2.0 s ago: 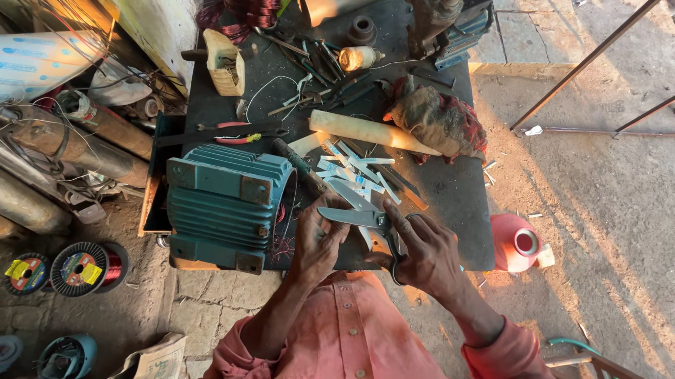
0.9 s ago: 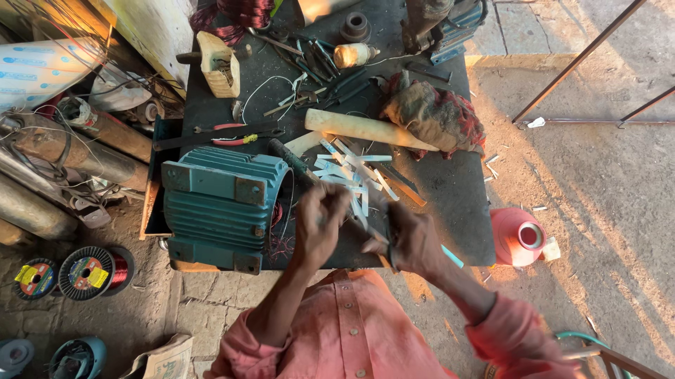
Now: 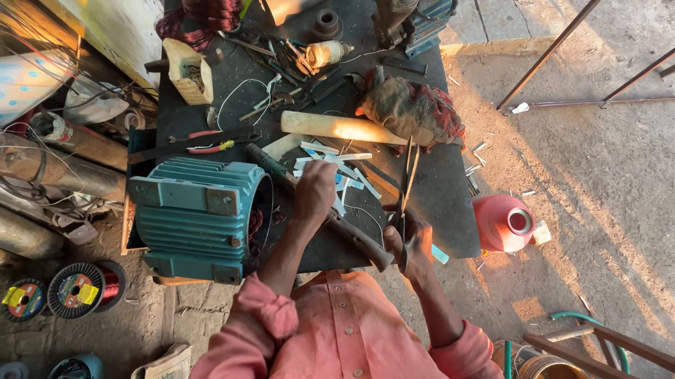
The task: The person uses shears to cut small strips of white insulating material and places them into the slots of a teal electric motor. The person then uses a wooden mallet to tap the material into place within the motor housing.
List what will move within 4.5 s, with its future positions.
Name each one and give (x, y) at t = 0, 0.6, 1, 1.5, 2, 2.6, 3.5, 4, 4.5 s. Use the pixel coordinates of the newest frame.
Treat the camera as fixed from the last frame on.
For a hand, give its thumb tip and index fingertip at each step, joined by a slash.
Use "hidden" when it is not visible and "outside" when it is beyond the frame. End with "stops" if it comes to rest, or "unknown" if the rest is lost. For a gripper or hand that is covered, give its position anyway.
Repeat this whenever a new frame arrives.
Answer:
large metal shears: (403, 200) (376, 180) (372, 181) (372, 193) (376, 199) (353, 220) (360, 220) (363, 218) (365, 216)
white insulation strip: hidden (355, 228) (361, 240) (345, 220) (345, 215) (341, 238) (347, 237) (351, 237) (355, 236)
left hand: (336, 169)/(337, 166) (341, 207)/(351, 197) (343, 222)/(351, 215) (338, 211)/(338, 212) (339, 215)/(344, 212) (330, 219)/(330, 213) (337, 219)/(335, 215) (342, 219)/(339, 214) (343, 214)/(341, 212)
right hand: (384, 228)/(385, 210) (350, 211)/(354, 186) (350, 225)/(351, 198) (339, 226)/(351, 194) (344, 227)/(357, 194) (345, 267)/(362, 200) (355, 260)/(378, 217) (371, 246)/(382, 216) (368, 249)/(387, 215)

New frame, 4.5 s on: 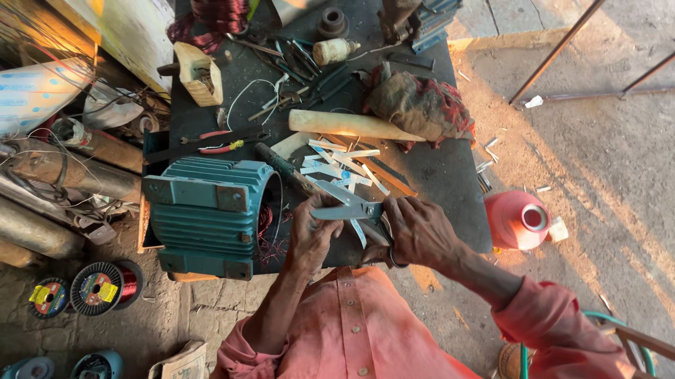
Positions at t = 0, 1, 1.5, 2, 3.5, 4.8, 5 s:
large metal shears: (369, 211) (408, 188) (415, 207) (394, 179) (388, 192) (357, 217) (371, 218)
white insulation strip: hidden hidden hidden (369, 191) (357, 214) (347, 234) (346, 219)
left hand: (347, 209)/(345, 207) (340, 162)/(337, 172) (358, 191)/(357, 196) (366, 190)/(369, 187) (348, 209)/(351, 208) (335, 216)/(335, 213) (336, 200)/(334, 203)
right hand: (373, 243)/(390, 210) (394, 203)/(398, 213) (406, 222)/(395, 221) (365, 205)/(373, 184) (356, 227)/(371, 188) (367, 254)/(370, 193) (362, 257)/(374, 208)

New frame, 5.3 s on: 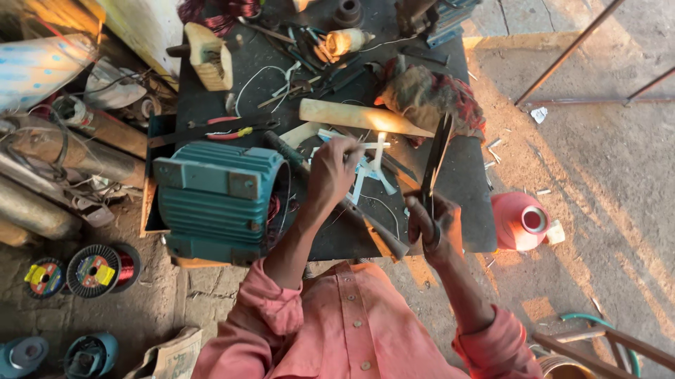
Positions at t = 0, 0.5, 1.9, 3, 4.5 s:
large metal shears: (426, 193) (430, 199) (378, 173) (378, 188) (415, 194)
white insulation strip: hidden hidden (372, 225) (353, 211) hidden
left hand: (362, 148)/(359, 147) (347, 161)/(345, 159) (360, 206)/(365, 201) (343, 194)/(345, 193) (355, 142)/(351, 145)
right hand: (410, 199)/(404, 199) (417, 213)/(405, 207) (360, 209)/(353, 187) (357, 229)/(379, 177) (424, 213)/(397, 206)

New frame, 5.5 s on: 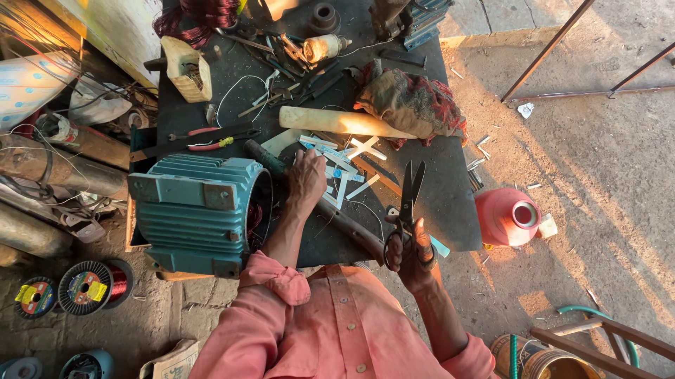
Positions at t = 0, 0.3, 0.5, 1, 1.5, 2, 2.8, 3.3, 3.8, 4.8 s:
large metal shears: (406, 215) (405, 211) (404, 210) (378, 173) (355, 167) (368, 165) (366, 192) (369, 194) (353, 222) (352, 217)
white insulation strip: hidden hidden hidden (354, 206) (350, 218) (348, 208) (338, 212) (336, 214) (331, 232) (338, 233)
left hand: (322, 158)/(319, 166) (320, 161)/(318, 167) (327, 155)/(323, 159) (352, 219)/(354, 215) (347, 238)/(350, 225) (333, 211)/(335, 192) (334, 213)/(334, 212) (330, 214)/(333, 209) (317, 215)/(316, 212) (324, 216)/(327, 214)
right hand: (425, 223)/(387, 220) (422, 222)/(386, 217) (419, 223)/(386, 217) (365, 194)/(362, 167) (344, 199)/(339, 169) (348, 202)/(349, 164) (333, 225)/(348, 183) (338, 221)/(353, 182) (346, 268)/(355, 202) (355, 263)/(358, 201)

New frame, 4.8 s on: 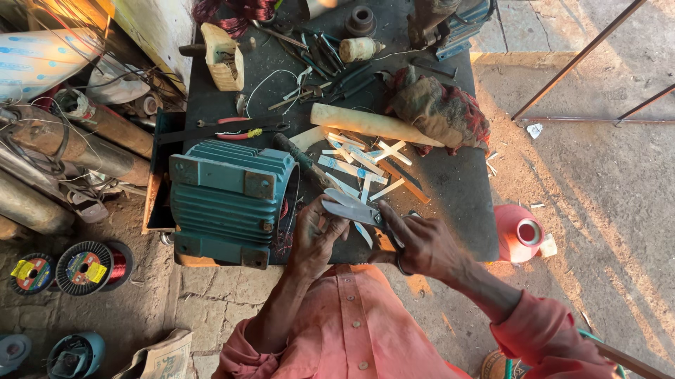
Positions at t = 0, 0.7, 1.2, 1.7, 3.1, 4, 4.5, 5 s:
large metal shears: (374, 218) (431, 219) (434, 215) (409, 185) (390, 196) (384, 207) (379, 223) (380, 225)
white insulation strip: hidden hidden (366, 189) (382, 197) (366, 220) (363, 227) (367, 240) (366, 242)
left hand: (351, 214)/(352, 213) (365, 191)/(364, 184) (365, 178)/(363, 176) (370, 236)/(373, 224) (363, 221)/(361, 219) (353, 215)/(353, 213) (355, 222)/(351, 217) (355, 222)/(353, 222)
right hand: (373, 264)/(383, 203) (413, 233)/(420, 214) (418, 227)/(424, 206) (377, 202)/(392, 171) (361, 233)/(378, 183) (364, 246)/(388, 191) (371, 266)/(388, 205) (377, 262)/(390, 205)

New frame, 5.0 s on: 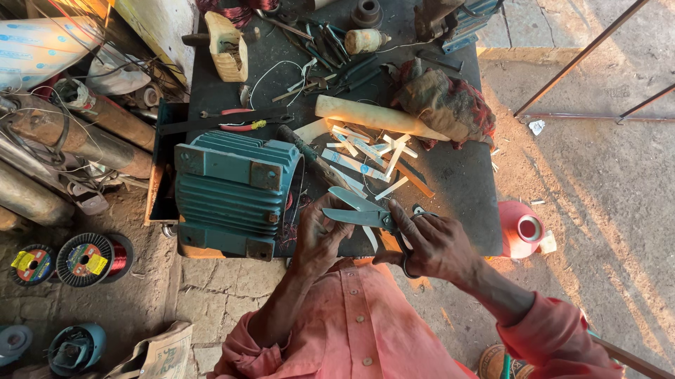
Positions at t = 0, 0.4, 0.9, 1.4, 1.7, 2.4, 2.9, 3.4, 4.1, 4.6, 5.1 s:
large metal shears: (384, 220) (385, 220) (399, 218) (434, 213) (437, 221) (436, 214) (430, 208) (438, 190) (394, 174) (397, 188) (406, 188)
white insulation strip: (370, 237) (372, 238) (370, 225) (396, 201) hidden hidden hidden hidden hidden hidden hidden
white insulation strip: hidden hidden hidden hidden hidden hidden hidden (325, 121) (383, 224) (369, 214) (371, 203)
left hand: (359, 216)/(356, 216) (359, 220)/(355, 218) (361, 209)/(360, 207) (370, 172)/(372, 169) (339, 152)/(344, 141) (332, 148)/(320, 146) (336, 141)/(316, 139) (331, 123)/(321, 126) (366, 210)/(371, 203) stops
right hand: (380, 257)/(395, 200) (386, 252)/(397, 197) (388, 253)/(395, 222) (417, 228)/(418, 217) (423, 233)/(420, 224) (424, 229)/(417, 220) (422, 228)/(413, 216) (423, 213)/(417, 195) (375, 212)/(370, 185) (364, 221)/(376, 183) (375, 213)/(383, 184)

